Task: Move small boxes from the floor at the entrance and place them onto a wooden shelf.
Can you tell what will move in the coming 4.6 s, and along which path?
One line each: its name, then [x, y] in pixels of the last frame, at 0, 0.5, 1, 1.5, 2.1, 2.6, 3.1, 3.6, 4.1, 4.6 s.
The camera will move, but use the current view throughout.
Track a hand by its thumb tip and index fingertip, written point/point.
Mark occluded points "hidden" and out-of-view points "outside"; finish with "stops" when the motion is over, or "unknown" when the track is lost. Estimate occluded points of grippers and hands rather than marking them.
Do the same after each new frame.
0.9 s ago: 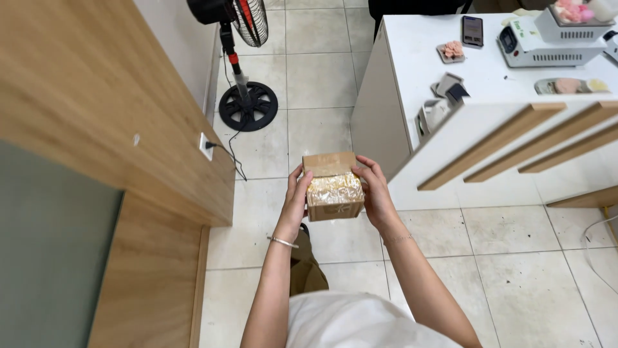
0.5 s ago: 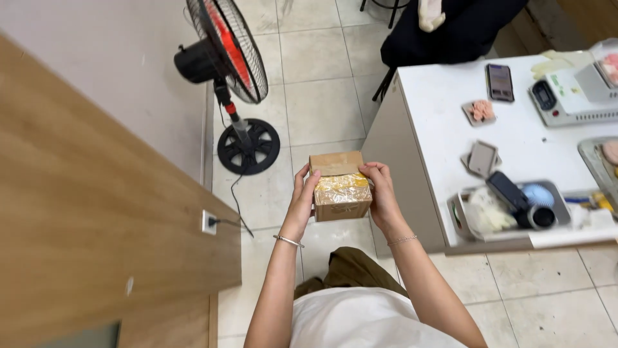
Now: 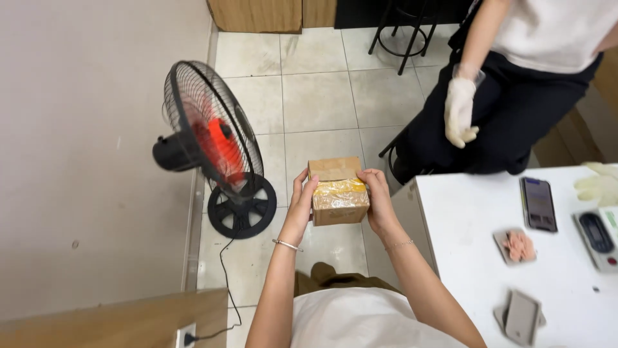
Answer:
small cardboard box with yellow tape: [338, 191] [339, 70] outside outside outside outside outside outside outside outside
left hand: [314, 178]/[309, 168] [322, 46]/[319, 55] outside outside outside outside outside outside outside outside
right hand: [362, 173]/[362, 173] [362, 57]/[361, 61] outside outside outside outside outside outside outside outside

